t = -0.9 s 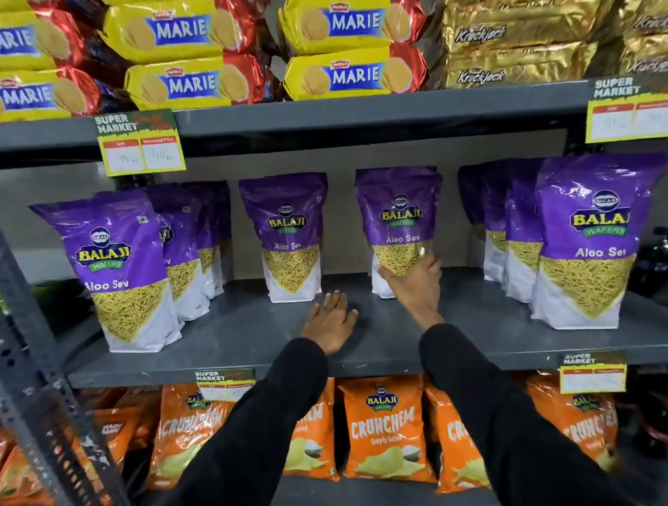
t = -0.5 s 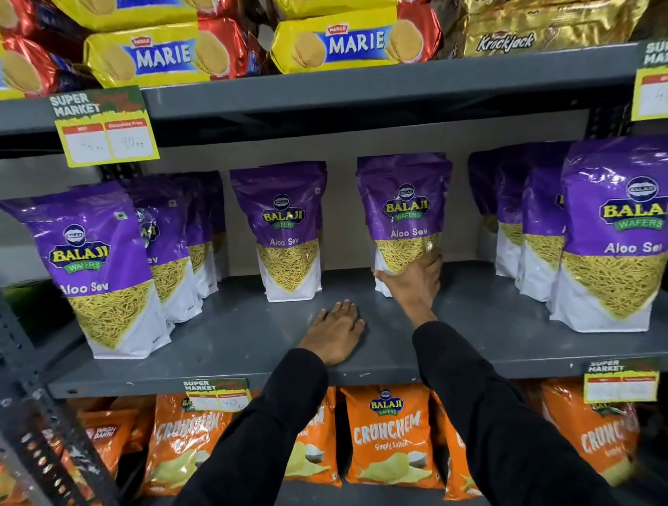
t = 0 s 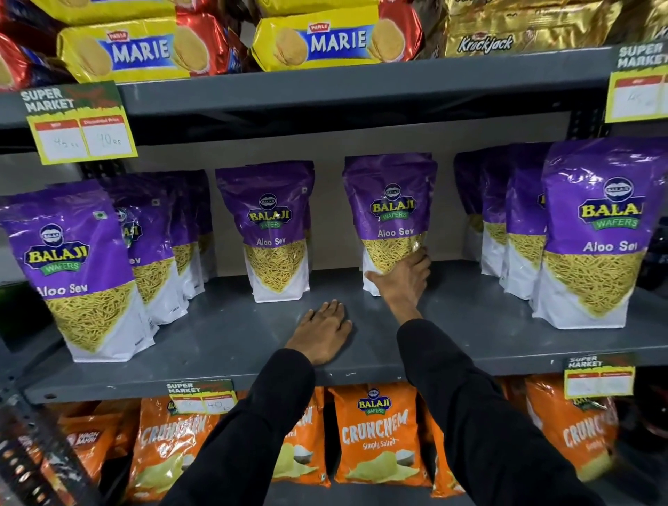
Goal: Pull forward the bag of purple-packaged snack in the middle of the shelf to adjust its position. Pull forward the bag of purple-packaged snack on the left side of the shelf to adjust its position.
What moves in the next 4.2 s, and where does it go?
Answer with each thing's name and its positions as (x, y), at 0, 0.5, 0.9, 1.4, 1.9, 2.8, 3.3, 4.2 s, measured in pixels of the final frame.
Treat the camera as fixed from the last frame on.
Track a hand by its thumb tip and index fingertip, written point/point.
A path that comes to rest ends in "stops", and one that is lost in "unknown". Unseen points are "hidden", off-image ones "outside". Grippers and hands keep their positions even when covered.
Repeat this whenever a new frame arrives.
purple Balaji Aloo Sev bag: (391, 223) (394, 229) (402, 237) (411, 241) stops
left hand: (348, 320)/(342, 302) (348, 320)/(342, 301) (349, 321)/(341, 303) (349, 321)/(343, 308) (349, 321)/(342, 306) (321, 325)/(312, 303) (214, 323)/(215, 307) (211, 333)/(216, 313)
right hand: (365, 276)/(425, 253) (367, 283)/(430, 259) (373, 297)/(442, 268) (378, 307)/(453, 277) (375, 306)/(450, 276) (369, 312)/(395, 290) (250, 278)/(299, 262) (241, 282)/(306, 264)

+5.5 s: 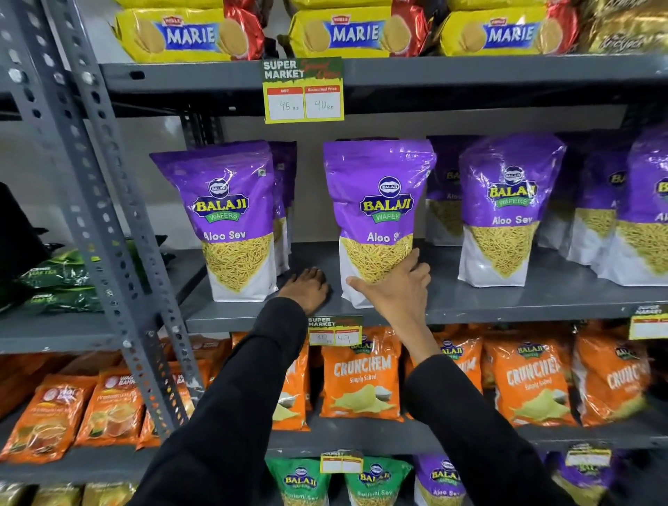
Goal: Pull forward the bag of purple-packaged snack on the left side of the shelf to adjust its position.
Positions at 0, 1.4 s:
right hand: (347, 277)/(418, 251) (343, 266)/(398, 243)

